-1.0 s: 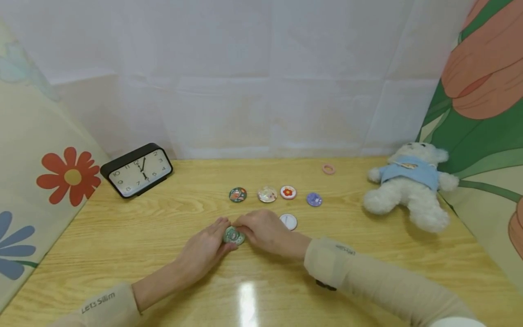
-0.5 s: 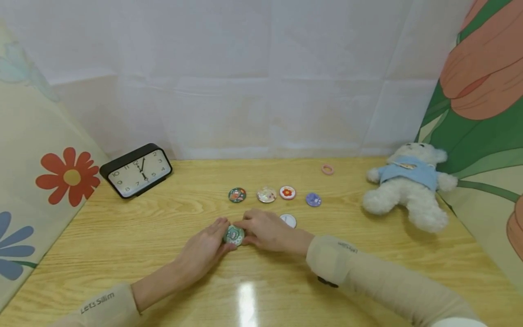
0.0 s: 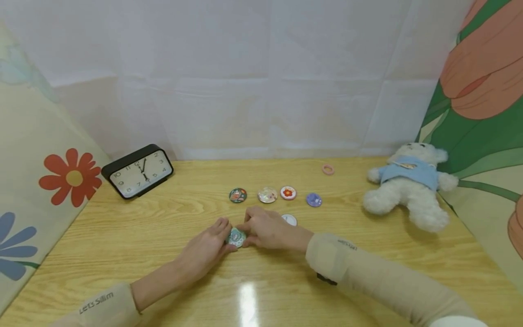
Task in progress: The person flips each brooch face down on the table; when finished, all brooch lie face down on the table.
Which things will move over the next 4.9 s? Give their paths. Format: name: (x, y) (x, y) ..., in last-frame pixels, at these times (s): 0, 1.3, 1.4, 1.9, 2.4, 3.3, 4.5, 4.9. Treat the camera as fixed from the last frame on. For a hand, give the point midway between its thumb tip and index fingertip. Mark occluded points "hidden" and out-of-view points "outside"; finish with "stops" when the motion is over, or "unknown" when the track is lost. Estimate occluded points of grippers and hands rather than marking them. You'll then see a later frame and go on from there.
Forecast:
left hand: (218, 233) (246, 225) (246, 225) (248, 227) (248, 229) (248, 227) (242, 226) (246, 229)
right hand: (223, 236) (261, 221) (261, 223) (258, 226) stops

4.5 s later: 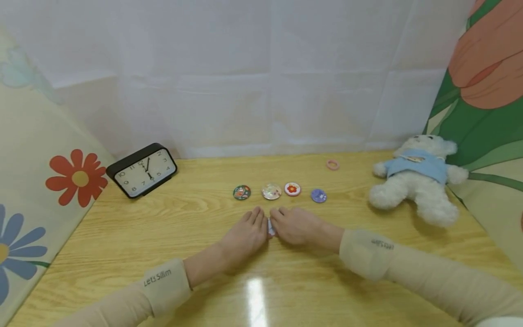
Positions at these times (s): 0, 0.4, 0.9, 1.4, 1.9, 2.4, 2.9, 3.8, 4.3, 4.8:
left hand: (246, 223) (251, 226) (250, 224) (252, 216) (253, 218) (251, 220) (251, 220) (278, 221) stops
right hand: (259, 221) (260, 223) (260, 225) (259, 222) (257, 216) (255, 221) (255, 221) (284, 220) (282, 222) (285, 216)

